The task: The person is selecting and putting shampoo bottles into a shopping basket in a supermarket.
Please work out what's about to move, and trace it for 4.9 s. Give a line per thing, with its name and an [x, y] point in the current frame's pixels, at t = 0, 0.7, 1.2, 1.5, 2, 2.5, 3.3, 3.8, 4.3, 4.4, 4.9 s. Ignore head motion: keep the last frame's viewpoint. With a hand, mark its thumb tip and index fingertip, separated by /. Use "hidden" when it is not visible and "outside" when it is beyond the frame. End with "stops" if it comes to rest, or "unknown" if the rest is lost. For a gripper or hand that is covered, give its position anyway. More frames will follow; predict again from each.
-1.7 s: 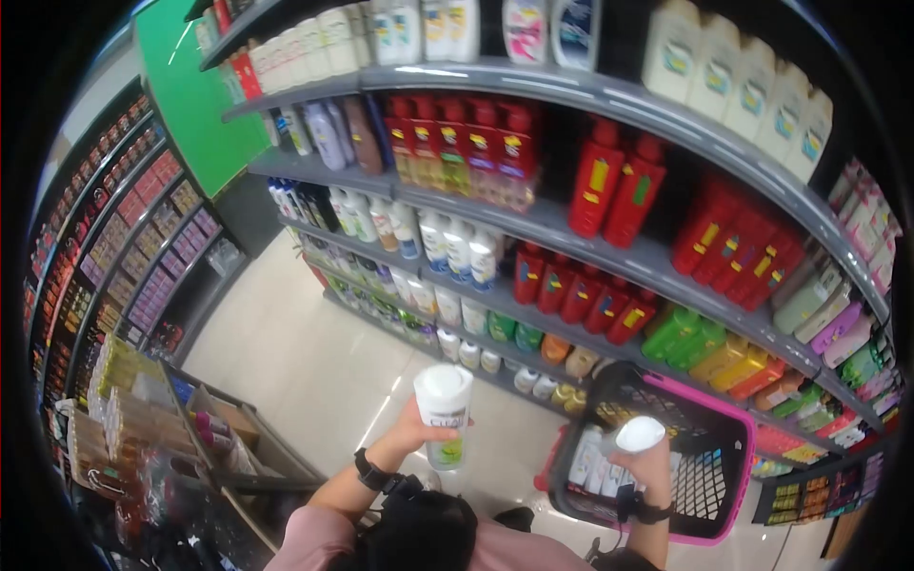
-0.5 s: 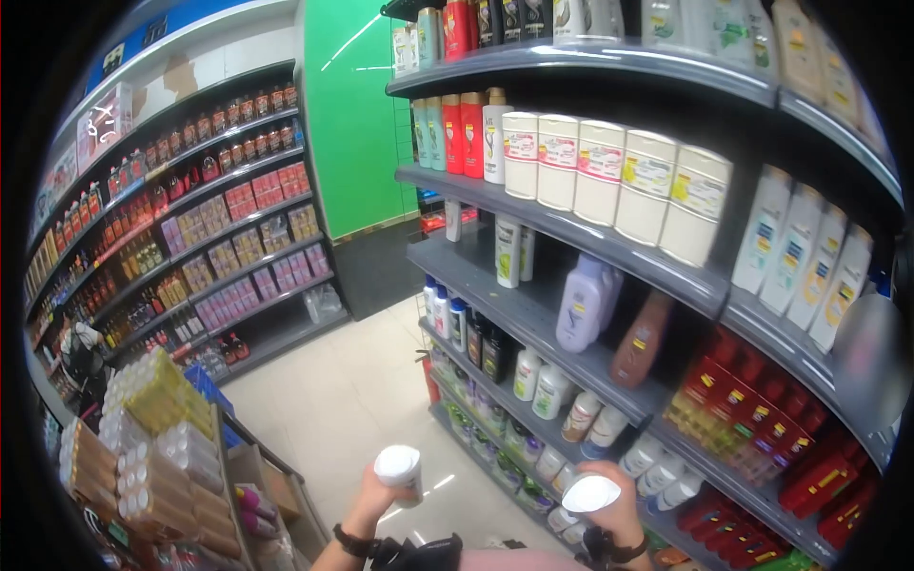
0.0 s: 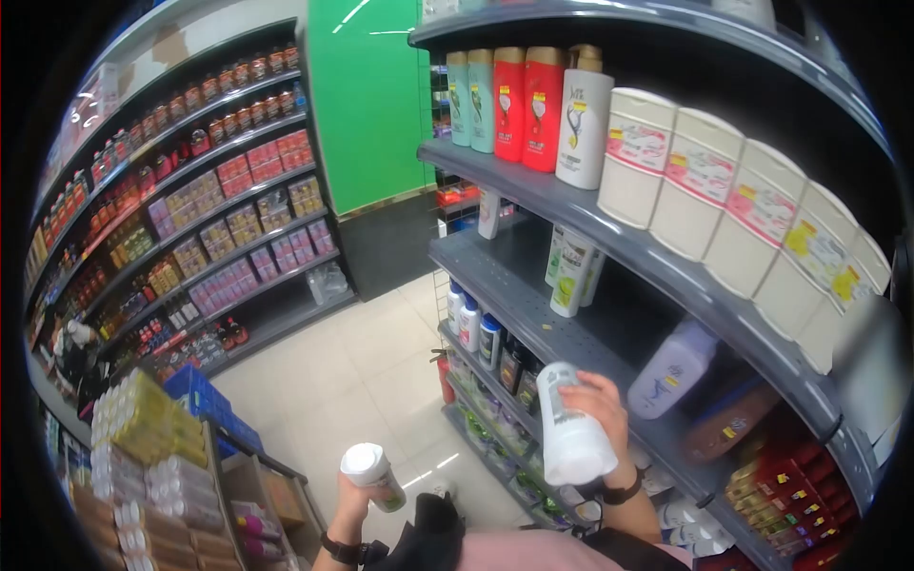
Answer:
white Clear bottle with lime label: [374, 477] [359, 310] [383, 292] [386, 290] [377, 295] [376, 296] [400, 279] [501, 258] [573, 265] stops
white Clear bottle with mint label: [570, 424] [524, 237] [532, 239] [537, 237] [544, 239] stops
left hand: [388, 491]/[378, 460] [361, 316]/[363, 298] [381, 296]/[389, 279] [384, 294]/[392, 278] [376, 299]/[384, 282] [375, 300]/[382, 284] [399, 284]/[409, 264] [489, 259]/[503, 232] [556, 253]/[573, 231] [559, 255]/[574, 233] [506, 264]/[511, 249]
right hand: [562, 422]/[566, 402] [510, 243]/[544, 225] [515, 262]/[537, 266] [516, 257]/[537, 265] [524, 256]/[535, 269] [527, 254]/[538, 266] [521, 262]/[535, 274] [545, 292]/[556, 292] [547, 274]/[576, 262] [547, 276]/[575, 267] [549, 273]/[569, 264]

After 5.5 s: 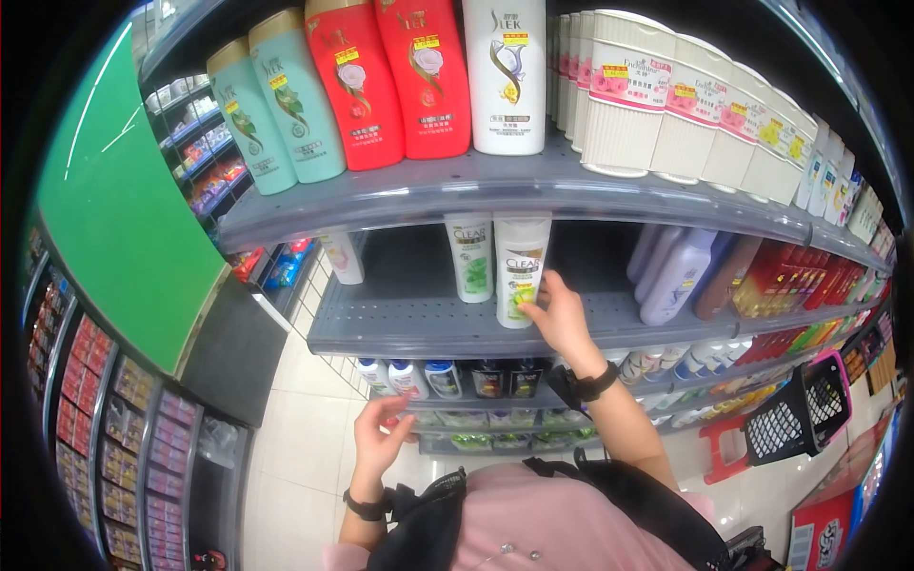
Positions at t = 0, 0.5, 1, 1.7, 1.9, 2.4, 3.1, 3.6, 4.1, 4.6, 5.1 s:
left hand: [412, 418]/[402, 401] [386, 444]/[377, 431] [392, 446]/[382, 434] [425, 420]/[418, 406] [438, 430]/[430, 417] [697, 443]/[697, 428] [824, 455]/[828, 447] [861, 418]/[863, 414] unknown
right hand: [524, 305]/[535, 277] [523, 323]/[538, 291] [522, 322]/[537, 293] [522, 313]/[539, 281] [552, 335]/[567, 302] [767, 443]/[773, 432] [824, 495]/[825, 490] [851, 424]/[851, 421] [845, 396]/[843, 393] [837, 400]/[835, 398] [809, 411]/[809, 411]

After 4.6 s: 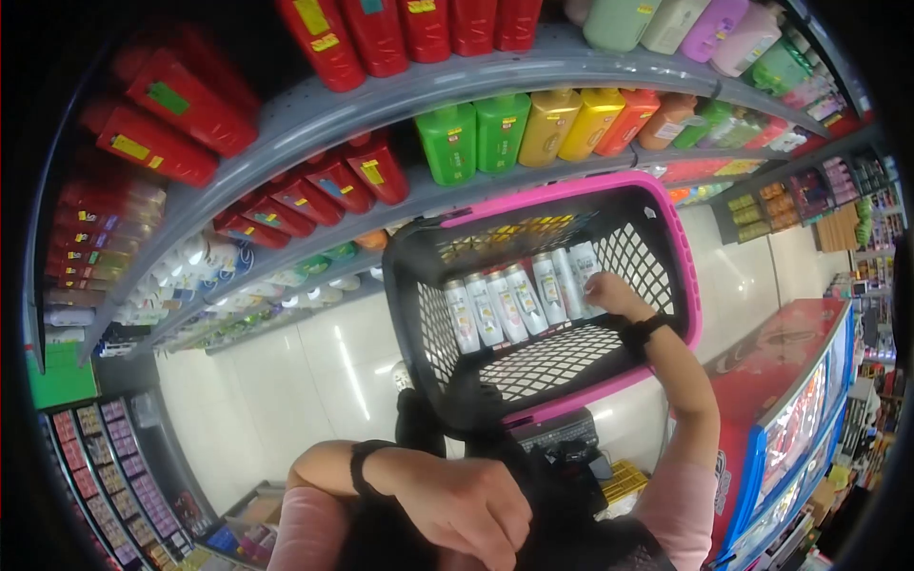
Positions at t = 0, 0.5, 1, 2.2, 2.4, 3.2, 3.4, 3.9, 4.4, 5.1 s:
white Clear bottle with pink label: [587, 271] [585, 269] [581, 277] [456, 315] [455, 314] [452, 328] [443, 327] [415, 339] [408, 343] [283, 496]
white Clear bottle with mint label: hidden hidden hidden [580, 264] [580, 264] [581, 269] [582, 273] [574, 278] [582, 277] [533, 315]
left hand: [488, 570]/outside [468, 326]/[464, 318] [468, 316]/[464, 310] [476, 333]/[444, 296] [476, 330]/[444, 296] [475, 343]/[440, 309] [462, 338]/[428, 308] [427, 341]/[399, 323] [421, 347]/[385, 328] [315, 508]/[274, 477]
right hand: [588, 297]/[594, 289] [583, 277]/[587, 274] [578, 294]/[585, 287] [554, 287]/[567, 277] [556, 285]/[567, 276] [578, 275]/[589, 275] [579, 279]/[590, 276] [570, 285]/[583, 277] [583, 286]/[591, 277] [545, 335]/[528, 295]

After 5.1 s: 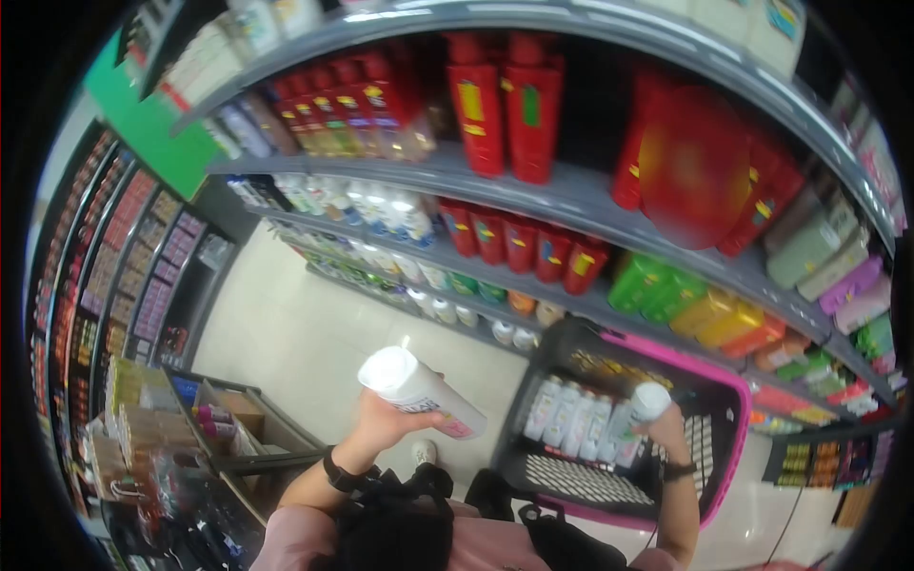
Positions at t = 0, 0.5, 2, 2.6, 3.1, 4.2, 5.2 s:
white Clear bottle with pink label: [423, 394] [229, 366] [166, 253] [177, 216] [182, 204] [185, 200] [192, 197]
white Clear bottle with mint label: [638, 411] [343, 366] [193, 173] [206, 150] [214, 143] [225, 139] [226, 135]
left hand: [444, 420]/[431, 376] [238, 375]/[229, 351] [170, 252]/[167, 249] [179, 219]/[178, 212] [183, 208]/[183, 200] [187, 203]/[187, 196] [193, 201]/[193, 192]
right hand: [636, 429]/[643, 396] [337, 389]/[344, 351] [190, 177]/[187, 165] [200, 158]/[203, 146] [208, 150]/[210, 140] [219, 156]/[220, 154] [219, 154]/[223, 152]

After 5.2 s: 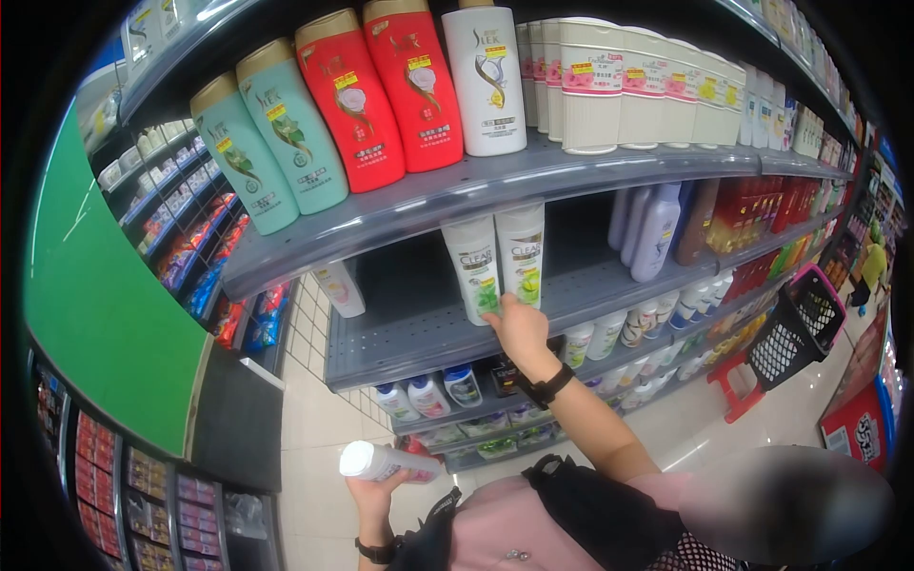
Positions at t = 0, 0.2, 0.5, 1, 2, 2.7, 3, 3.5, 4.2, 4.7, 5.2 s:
white Clear bottle with pink label: [390, 464] [396, 461] [426, 452] [564, 358] [562, 250] [550, 251] [548, 251] [548, 247] [550, 238] stops
left hand: [407, 472]/[383, 451] [415, 470]/[390, 449] [454, 461]/[428, 438] [620, 369]/[585, 323] [504, 457]/[493, 447] [517, 432]/[507, 421] [504, 439]/[493, 427] [484, 453]/[475, 441] [448, 443]/[443, 431] [586, 415]/[579, 405] [777, 376]/[773, 362]
right hand: [486, 316]/[505, 307] [487, 318]/[506, 307] [512, 385]/[511, 360] [602, 380]/[592, 337] [580, 258]/[570, 231] [567, 255]/[558, 231] [563, 272]/[555, 241] [560, 271]/[552, 238] [604, 292]/[611, 273] [719, 341]/[723, 332] [822, 386]/[825, 382]

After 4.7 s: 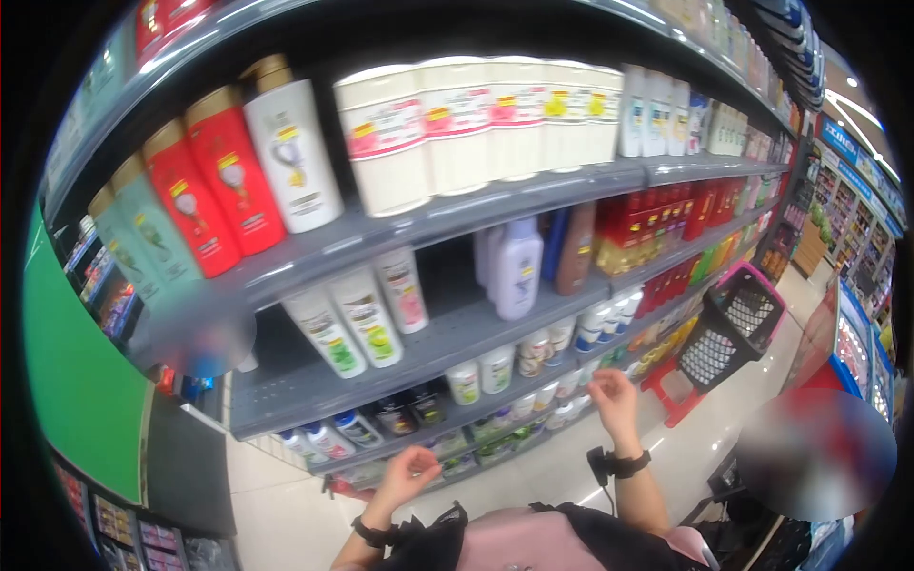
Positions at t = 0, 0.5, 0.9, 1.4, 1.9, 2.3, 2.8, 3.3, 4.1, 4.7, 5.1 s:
white Clear bottle with pink label: hidden hidden hidden [732, 330] [732, 330] [732, 330] [729, 336] [735, 333] [759, 304] [764, 297] [772, 293]
white shampoo bottle with gold cap: hidden hidden hidden [729, 337] [729, 337] [729, 337] [729, 337] [729, 337] [729, 337] [727, 338] [739, 320]
left hand: [438, 468]/[431, 458] [679, 407]/[674, 392] [720, 408]/[717, 398] [756, 343]/[754, 336] [760, 319]/[756, 314] [762, 316]/[758, 316] [750, 324]/[749, 323] [751, 319]/[749, 319] [765, 306]/[755, 303] [771, 295]/[758, 297] [777, 294]/[767, 290]
right hand: [589, 385]/[594, 375] [749, 403]/[752, 398] [772, 419]/[775, 414] [792, 359]/[794, 354] [786, 314]/[786, 310] [758, 294]/[756, 292] [733, 336]/[734, 337] [741, 338]/[737, 339] [757, 325]/[746, 323] [728, 344]/[727, 338] [742, 325]/[735, 321]

